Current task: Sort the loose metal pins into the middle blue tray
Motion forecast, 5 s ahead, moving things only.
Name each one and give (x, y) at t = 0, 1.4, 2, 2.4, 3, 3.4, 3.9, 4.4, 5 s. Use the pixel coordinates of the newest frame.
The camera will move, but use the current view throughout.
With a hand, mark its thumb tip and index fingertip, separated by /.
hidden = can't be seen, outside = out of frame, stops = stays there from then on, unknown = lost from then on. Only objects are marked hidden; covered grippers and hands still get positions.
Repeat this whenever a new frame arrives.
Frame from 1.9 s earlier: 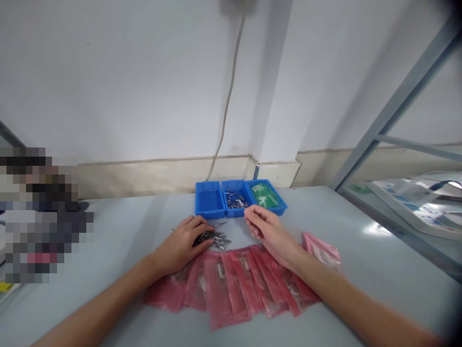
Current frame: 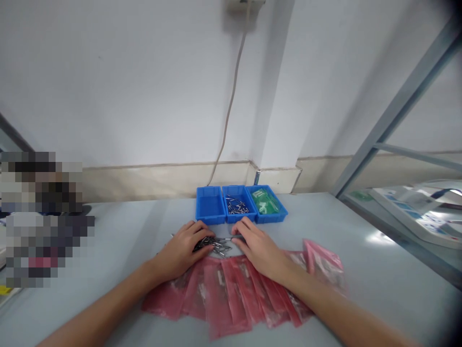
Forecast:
thin metal pin: (231, 237) (231, 223) (237, 226) (235, 221) (237, 222) (241, 216) (232, 233) (231, 225) (231, 232)
right hand: (237, 236)/(233, 239) (243, 225)/(232, 224) (242, 226)/(238, 229) (241, 226)/(238, 227) (239, 224)/(241, 228) (243, 217)/(240, 226) (239, 231)/(238, 235) (237, 227)/(234, 232) (241, 231)/(238, 237)

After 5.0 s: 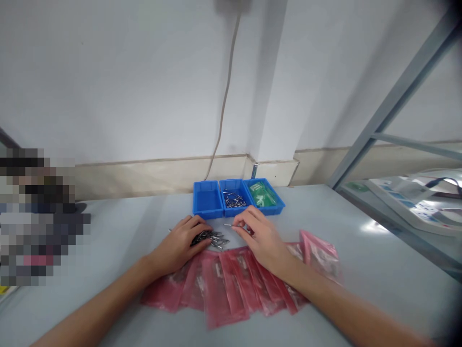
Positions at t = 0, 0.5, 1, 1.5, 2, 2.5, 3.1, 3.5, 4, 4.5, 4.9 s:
thin metal pin: (228, 226) (237, 210) hidden hidden hidden hidden hidden hidden hidden hidden hidden
thin metal pin: hidden hidden hidden (224, 237) (224, 228) (230, 215) (238, 209) (231, 217) (236, 208) (228, 218) (244, 204)
right hand: (238, 224)/(235, 230) (239, 210)/(244, 224) (224, 244)/(220, 233) (229, 236)/(229, 240) (231, 230)/(231, 232) (235, 220)/(236, 221) (243, 210)/(238, 215) (238, 218)/(237, 220) (239, 210)/(236, 216) (236, 220)/(237, 222) (245, 203)/(245, 217)

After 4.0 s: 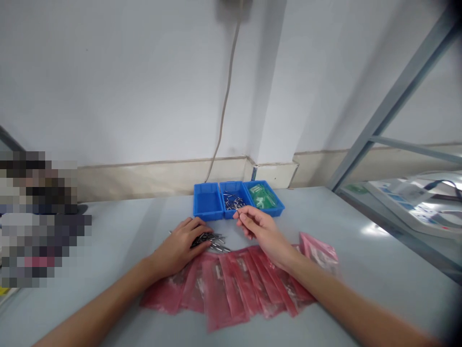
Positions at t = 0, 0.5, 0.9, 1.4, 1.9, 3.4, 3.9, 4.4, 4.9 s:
thin metal pin: (237, 210) (229, 220) (245, 206) hidden hidden hidden hidden hidden hidden
thin metal pin: hidden hidden hidden hidden (226, 240) (232, 230) stops
right hand: (239, 212)/(236, 218) (236, 222)/(237, 224) (245, 205)/(245, 219) (228, 237)/(227, 228) (229, 240)/(230, 244) (242, 228)/(228, 234) (238, 228)/(225, 231) stops

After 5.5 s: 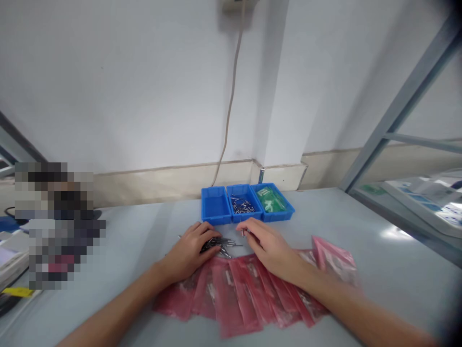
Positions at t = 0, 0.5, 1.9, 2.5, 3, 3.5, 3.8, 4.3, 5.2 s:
thin metal pin: (243, 233) (242, 232) (239, 232) (238, 226) (240, 223) (243, 219) (241, 231) (240, 222) (240, 221)
right hand: (247, 232)/(236, 231) (244, 230)/(235, 232) (243, 232)/(236, 236) (245, 227)/(243, 231) (247, 223)/(243, 231) (247, 223)/(247, 227) (244, 231)/(247, 234) (244, 226)/(243, 232) (247, 224)/(245, 227)

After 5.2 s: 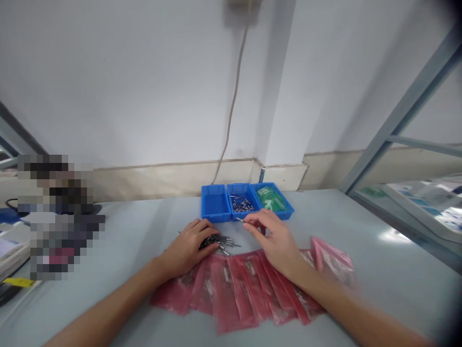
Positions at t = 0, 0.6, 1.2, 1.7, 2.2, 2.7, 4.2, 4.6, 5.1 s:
thin metal pin: hidden hidden hidden hidden (233, 243) (233, 234) (234, 233) (234, 233) (237, 224)
right hand: (247, 222)/(245, 225) (246, 223)/(243, 229) (250, 212)/(246, 209) (237, 244)/(236, 244) (242, 239)/(241, 246) (243, 232)/(239, 239) (244, 232)/(240, 238) (244, 231)/(240, 238) (243, 225)/(240, 235)

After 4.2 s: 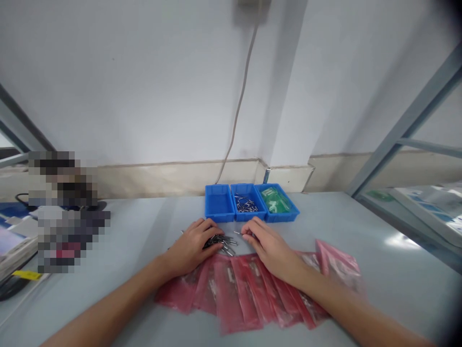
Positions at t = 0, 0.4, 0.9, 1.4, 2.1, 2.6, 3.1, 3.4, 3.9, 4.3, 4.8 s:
thin metal pin: (238, 233) (238, 233) (241, 225) (248, 217) (245, 219) stops
right hand: (248, 232)/(244, 239) (248, 232)/(244, 239) (247, 225)/(244, 235) (252, 218)/(248, 227) (252, 222)/(249, 226) (253, 221)/(250, 226) stops

